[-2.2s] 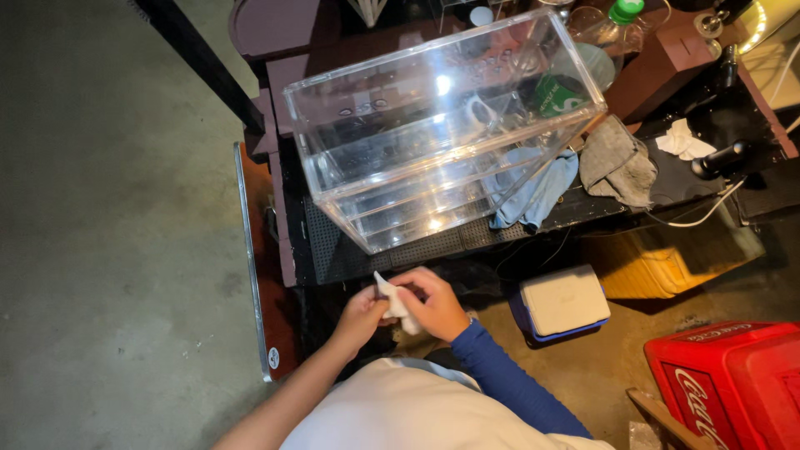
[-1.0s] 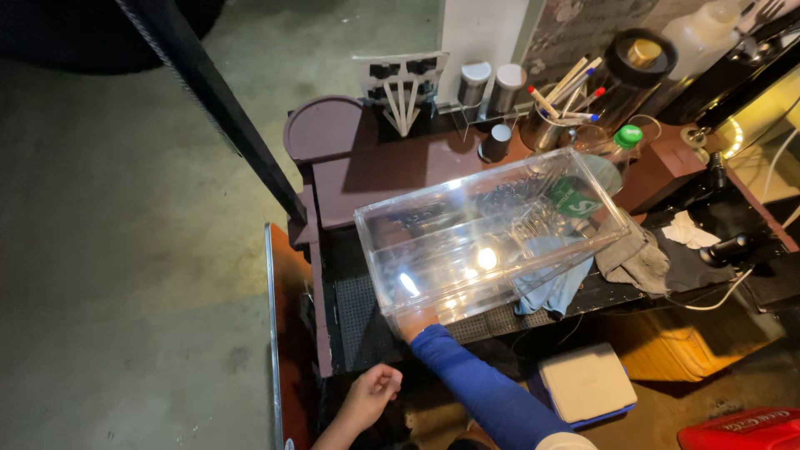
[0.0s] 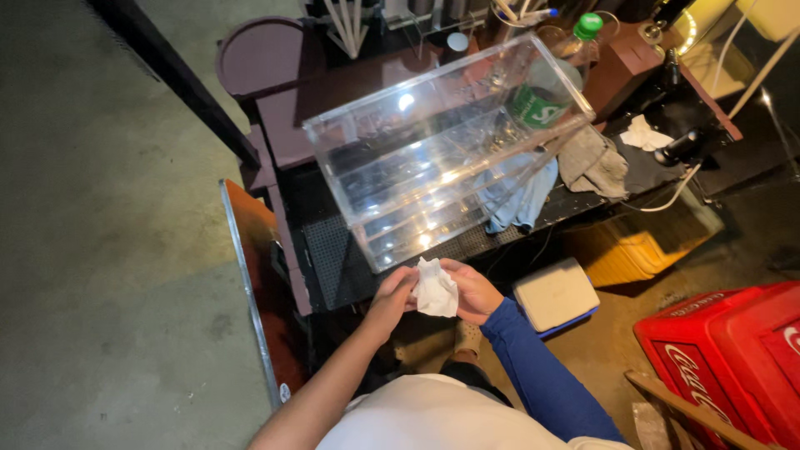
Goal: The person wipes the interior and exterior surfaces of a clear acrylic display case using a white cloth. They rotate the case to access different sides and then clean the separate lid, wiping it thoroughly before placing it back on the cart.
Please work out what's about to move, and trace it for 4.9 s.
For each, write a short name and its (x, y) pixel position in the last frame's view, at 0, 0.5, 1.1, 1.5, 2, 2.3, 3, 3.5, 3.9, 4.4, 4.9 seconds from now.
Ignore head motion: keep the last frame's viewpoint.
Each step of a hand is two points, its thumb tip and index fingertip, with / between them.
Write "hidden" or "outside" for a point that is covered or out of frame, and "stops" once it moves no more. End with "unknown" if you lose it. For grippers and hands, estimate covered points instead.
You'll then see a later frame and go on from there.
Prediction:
small white cloth: (435, 289) (445, 305) (475, 206) hidden hidden hidden hidden hidden hidden hidden (461, 211)
left hand: (415, 278)/(422, 281) (436, 283)/(435, 286) (414, 271)/(425, 276) (400, 243)/(416, 246) (401, 238)/(423, 245) (398, 238)/(422, 246) (396, 238)/(420, 244) (401, 238)/(422, 246) (402, 240)/(421, 248) (401, 254)/(406, 248) (398, 238)/(421, 246)
right hand: (442, 273)/(428, 269) (451, 298)/(450, 288) (486, 225)/(484, 212) (420, 243)/(415, 223) (436, 239)/(433, 230) (459, 219)/(459, 213) (467, 220)/(457, 203) (472, 189)/(470, 177) (416, 194)/(417, 181) (397, 250)/(387, 229) (483, 233)/(473, 224)

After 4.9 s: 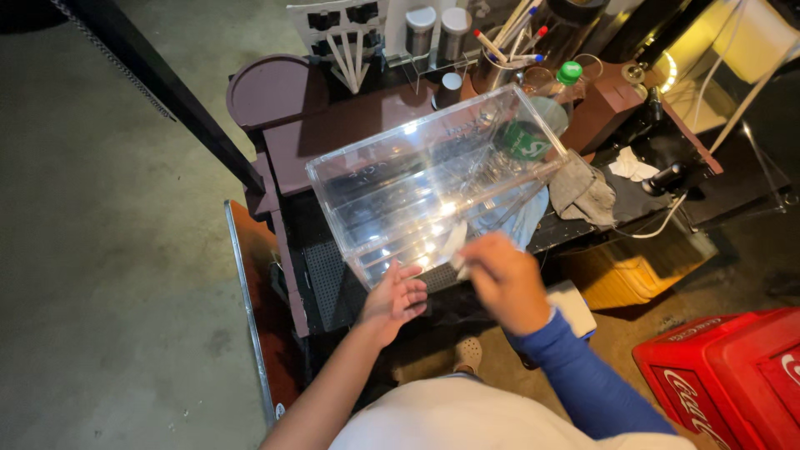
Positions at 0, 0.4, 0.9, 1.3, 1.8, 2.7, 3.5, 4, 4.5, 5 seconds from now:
clear acrylic display case: (431, 188) (431, 188) (429, 190) (434, 184) (442, 185) (432, 195) (435, 188) (445, 179) stops
small white cloth: (455, 245) (468, 182) (468, 178) (398, 209) (408, 193) hidden (433, 170) (396, 182) (355, 195) (347, 187)
left hand: (395, 266)/(417, 275) (372, 282)/(320, 243) (383, 258)/(315, 198) (382, 258)/(318, 197) (390, 257)/(324, 196) (388, 260)/(341, 210) (386, 259)/(320, 200) (392, 258)/(326, 200) stops
right hand: (475, 266)/(465, 258) (471, 202)/(469, 186) (475, 208)/(464, 193) (429, 234)/(413, 218) (432, 208)/(421, 193) (478, 230)/(464, 205) (424, 189)/(426, 181) (458, 227)/(438, 209) (369, 214)/(362, 200) (358, 190)/(352, 183)

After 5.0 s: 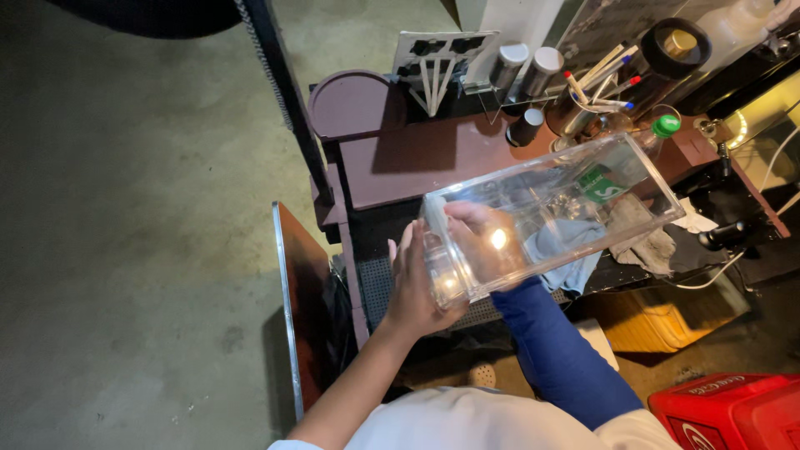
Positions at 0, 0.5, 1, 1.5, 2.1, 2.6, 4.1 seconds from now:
small white cloth: (436, 215) (486, 291) (505, 316) (488, 307) (431, 242) (444, 263) (490, 212)
left hand: (470, 294)/(415, 227) (477, 334)/(408, 236) (463, 347)/(431, 293) (460, 318)/(393, 211) (467, 305)/(417, 203) (469, 302)/(409, 209) (490, 291)/(431, 180)
right hand: (449, 220)/(441, 211) (494, 295)/(491, 286) (516, 331)/(509, 316) (507, 318)/(499, 302) (438, 250)/(439, 238) (452, 270)/(448, 256) (476, 204)/(485, 192)

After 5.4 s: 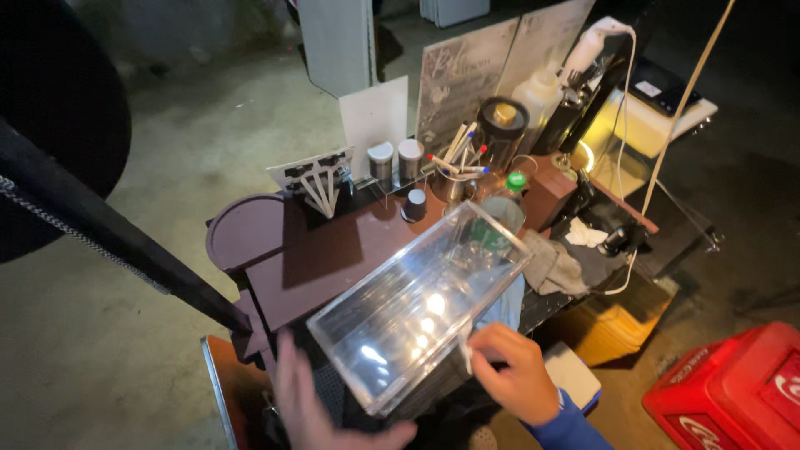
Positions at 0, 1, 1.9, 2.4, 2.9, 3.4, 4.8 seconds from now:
clear acrylic display case: (421, 309) (405, 313) (394, 306) (401, 301) (404, 320) stops
small white cloth: (466, 350) (442, 265) (460, 240) (480, 312) (506, 402) (509, 424) (445, 277)
left hand: (403, 420)/(318, 354) (446, 277)/(432, 262) (471, 256)/(466, 241) (468, 287)/(459, 276) (499, 397)/(514, 388) (506, 404)/(507, 412) (448, 287)/(444, 276)
right hand: (475, 352)/(474, 346) (510, 280)/(516, 256) (502, 284)/(508, 275) (509, 287)/(511, 280) (537, 356)/(521, 332) (529, 412)/(518, 396) (509, 319)/(509, 293)

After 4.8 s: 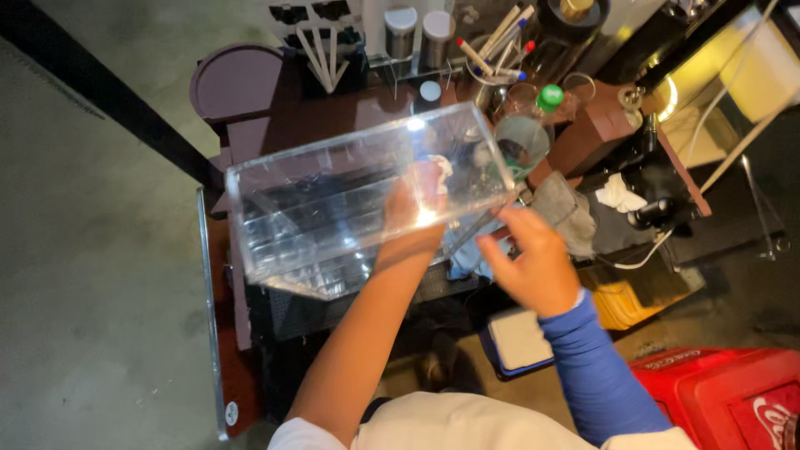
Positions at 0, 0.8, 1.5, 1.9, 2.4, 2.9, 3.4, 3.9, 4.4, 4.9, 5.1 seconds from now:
clear acrylic display case: (369, 202) (364, 190) (366, 188) (369, 187) (374, 187) (368, 192) (369, 194) (372, 200) (372, 200) (382, 195) (382, 199)
small white cloth: (439, 171) (452, 186) hidden hidden (425, 168) (415, 205) (404, 245) (392, 290) (411, 203) hidden hidden
left hand: (438, 183)/(438, 170) (458, 205)/(466, 189) (451, 200)/(459, 191) (381, 224)/(387, 211) (423, 175)/(425, 173) (341, 221)/(336, 225) (408, 230)/(410, 214) (396, 305)/(391, 293) (324, 294)/(258, 229) (332, 282)/(280, 201) (335, 288)/(276, 203)
right hand: (487, 233)/(499, 205) (494, 204)/(485, 204) (486, 207)/(488, 210) (485, 204)/(487, 210) (486, 202)/(496, 215) (481, 207)/(496, 216) (479, 204)/(494, 213) (405, 300)/(396, 294) (405, 218)/(409, 209) (402, 205)/(401, 201) (404, 223)/(400, 215)

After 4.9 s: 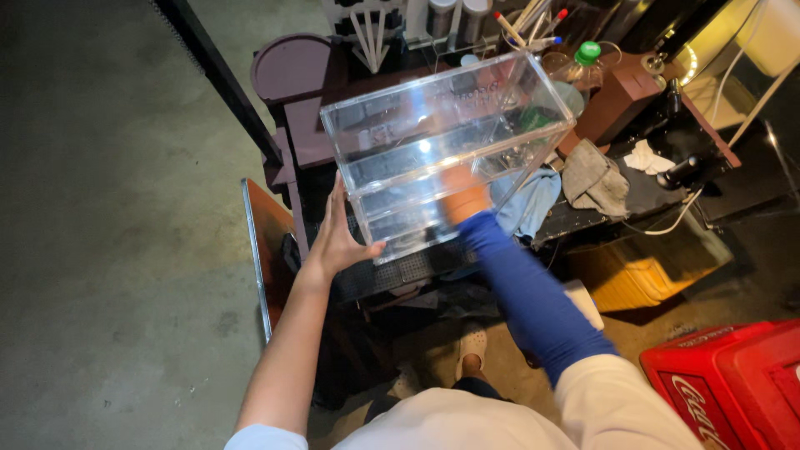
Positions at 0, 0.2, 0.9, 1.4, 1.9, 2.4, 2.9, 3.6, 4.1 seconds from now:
small white cloth: hidden hidden hidden hidden hidden hidden (356, 240) (410, 252) (379, 250)
left hand: (384, 248)/(338, 171) (388, 253)/(336, 171) (386, 259)/(353, 183) (382, 257)/(350, 184) (377, 256)/(376, 224) (378, 254)/(365, 201) (376, 255)/(350, 194) (382, 257)/(350, 226) (375, 258)/(354, 249)
right hand: (441, 183)/(439, 180) (442, 201)/(438, 194) (447, 225)/(450, 219) (394, 224)/(394, 216) (376, 259)/(375, 255) (354, 226)/(355, 224) (366, 247)/(364, 242) (418, 254)/(410, 248) (378, 238)/(370, 245)

